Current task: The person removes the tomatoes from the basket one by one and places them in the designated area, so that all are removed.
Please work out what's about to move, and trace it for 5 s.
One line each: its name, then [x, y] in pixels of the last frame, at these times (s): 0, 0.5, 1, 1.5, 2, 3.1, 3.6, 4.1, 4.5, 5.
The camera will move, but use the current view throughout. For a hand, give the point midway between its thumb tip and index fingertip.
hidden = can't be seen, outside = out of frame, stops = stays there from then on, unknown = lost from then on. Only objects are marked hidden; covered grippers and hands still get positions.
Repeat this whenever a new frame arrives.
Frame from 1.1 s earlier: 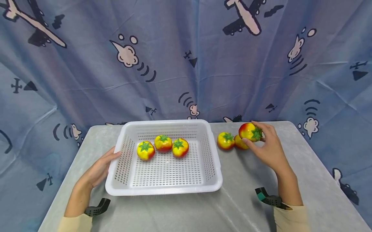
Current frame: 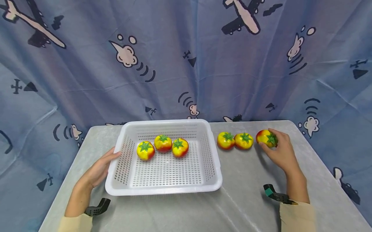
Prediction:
right hand: [270, 136] [266, 139] [265, 140] [266, 139] [267, 138] [266, 136] [257, 134] [231, 135] [208, 139] [194, 140]

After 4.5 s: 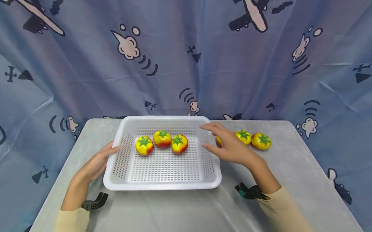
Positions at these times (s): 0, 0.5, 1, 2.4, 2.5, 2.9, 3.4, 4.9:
yellow-red tomato: [179, 144] [179, 144] [179, 144] [178, 145] [178, 145] [178, 144] [182, 143] [212, 141]
right hand: [208, 137] [194, 138] [182, 139] [179, 144] [180, 144] [181, 144] [184, 143] [215, 142]

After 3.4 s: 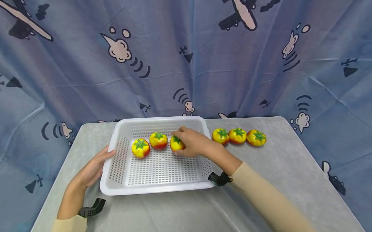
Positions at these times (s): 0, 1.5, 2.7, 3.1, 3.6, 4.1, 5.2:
yellow-red tomato: [178, 144] [208, 140] [229, 145] [226, 149] [225, 151] stops
right hand: [180, 144] [210, 141] [231, 145] [229, 148] [228, 151] stops

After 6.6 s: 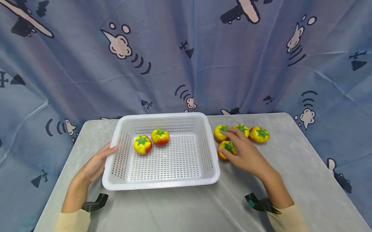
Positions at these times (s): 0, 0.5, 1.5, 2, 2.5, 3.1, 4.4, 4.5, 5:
right hand: [226, 141] [215, 135] [190, 131] [178, 131] [168, 132] [164, 133] [161, 139] stops

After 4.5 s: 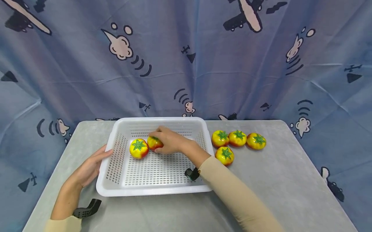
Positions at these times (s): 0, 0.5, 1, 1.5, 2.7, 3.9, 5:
yellow-red tomato: [155, 142] [156, 143] [157, 148] [162, 146] [198, 144] [241, 151] [245, 154]
right hand: [158, 143] [159, 144] [159, 148] [163, 148] [198, 146] [241, 150] [246, 153]

